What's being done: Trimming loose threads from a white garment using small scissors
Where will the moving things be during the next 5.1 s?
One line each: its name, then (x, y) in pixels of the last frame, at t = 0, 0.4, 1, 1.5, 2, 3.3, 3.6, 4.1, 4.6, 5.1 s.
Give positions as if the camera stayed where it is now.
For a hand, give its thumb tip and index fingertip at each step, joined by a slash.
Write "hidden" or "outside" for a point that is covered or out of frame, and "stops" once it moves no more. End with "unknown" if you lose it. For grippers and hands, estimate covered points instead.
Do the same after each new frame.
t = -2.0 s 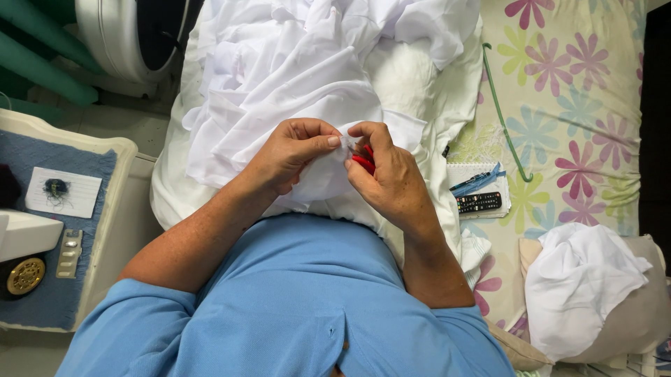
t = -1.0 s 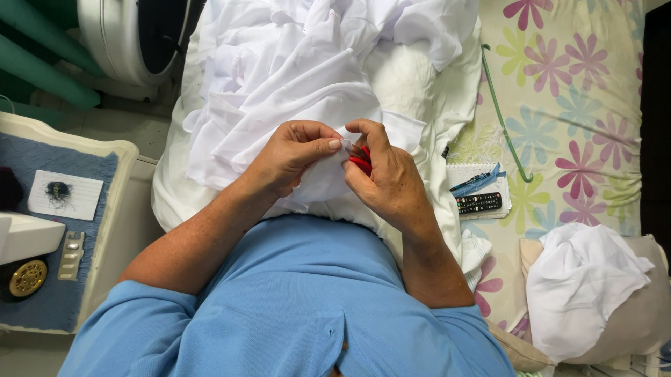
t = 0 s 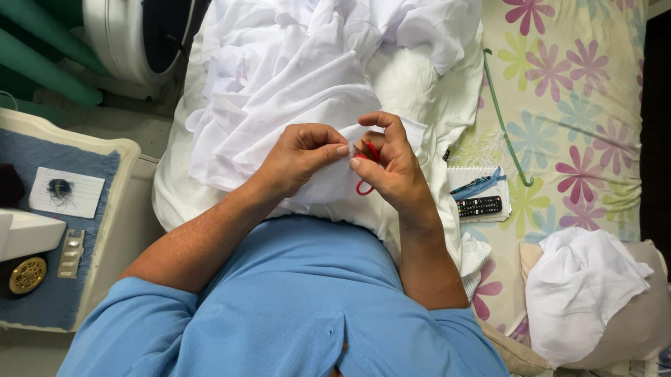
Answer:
red thread snips: (368, 164) (400, 157) (367, 163) (366, 163) (365, 162) (390, 156) (378, 167) (394, 158) (365, 163) (366, 163)
left hand: (351, 148)/(351, 150) (339, 140)/(340, 142) (347, 143)/(348, 144) (345, 144)/(346, 144) (348, 145)/(348, 147) (345, 145)/(344, 148) (347, 145)/(347, 146) (342, 143)/(343, 144) (346, 145)/(345, 146) (347, 146)/(346, 149)
right hand: (353, 161)/(360, 120) (377, 151)/(384, 137) (352, 161)/(357, 139) (349, 159)/(351, 141) (350, 159)/(351, 141) (368, 154)/(377, 127) (355, 155)/(353, 145) (379, 160)/(387, 130) (354, 164)/(354, 141) (355, 164)/(354, 143)

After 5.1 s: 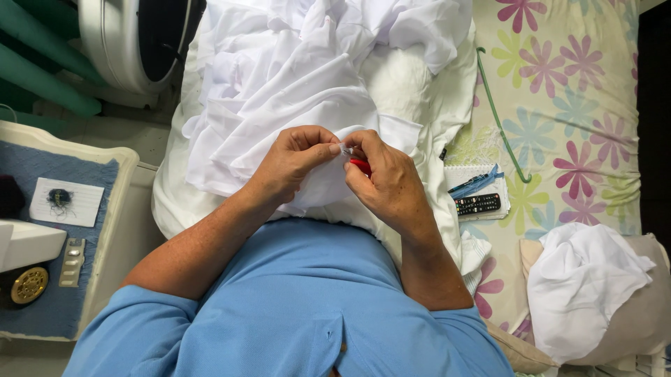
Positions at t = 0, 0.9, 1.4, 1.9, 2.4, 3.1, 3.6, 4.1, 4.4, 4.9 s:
red thread snips: (360, 164) (359, 164) (359, 163) (360, 161) (353, 158) (383, 159) (369, 164) stops
left hand: (341, 148)/(340, 151) (341, 147)/(341, 150) (342, 146)/(341, 150) (343, 148)/(342, 152) (342, 147)/(341, 152) (338, 145)/(338, 145) (338, 141)/(337, 143) (336, 139)/(335, 140) (340, 143)/(334, 138) (347, 156)/(347, 136)
right hand: (349, 166)/(347, 145) (350, 167)/(346, 145) (349, 166)/(348, 146) (349, 165)/(349, 133) (346, 160)/(346, 124) (360, 154)/(367, 129) (351, 148)/(350, 154) (444, 118)/(437, 125) (425, 137)/(424, 136) (343, 151)/(344, 148)

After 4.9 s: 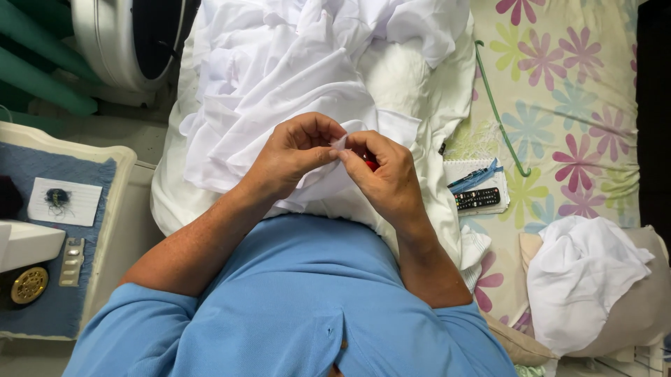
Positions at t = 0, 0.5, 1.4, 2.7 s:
red thread snips: (371, 163) (373, 158) (401, 179) (429, 163)
left hand: (347, 154)/(346, 135) (337, 148)/(339, 132) (317, 129)/(330, 114) (343, 158)/(344, 144)
right hand: (342, 149)/(343, 147) (351, 147)/(347, 150) (373, 149)/(373, 161) (419, 118)/(413, 114)

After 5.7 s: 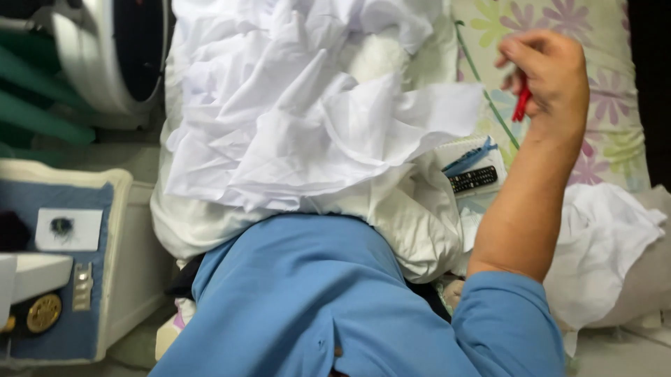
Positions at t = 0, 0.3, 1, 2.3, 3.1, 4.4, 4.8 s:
red thread snips: (522, 99) (524, 81) (386, 121) (308, 120) (319, 109) hidden (511, 107)
white garment: (294, 110) (294, 110) (311, 112) (317, 92) stops
right hand: (503, 45)/(506, 50) (471, 5)/(477, 8) (361, 113)/(368, 124) (297, 127)/(305, 109) (272, 115)/(283, 121) unknown

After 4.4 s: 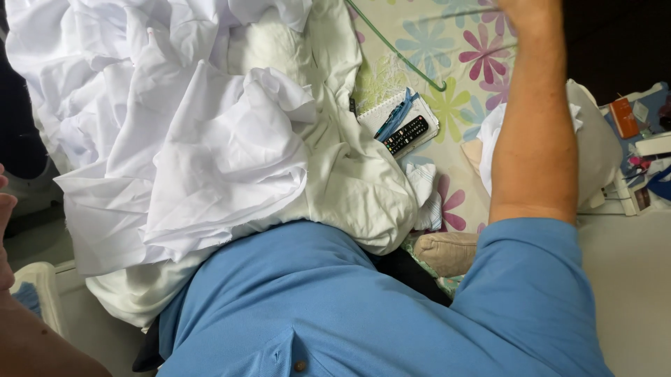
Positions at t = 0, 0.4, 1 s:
white garment: (173, 120) (173, 120) (144, 144)

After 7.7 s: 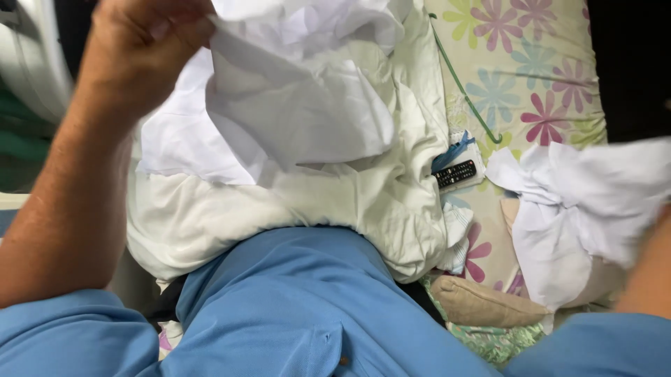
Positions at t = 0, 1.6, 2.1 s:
white fabric piece: (598, 188) (610, 203) (610, 203)

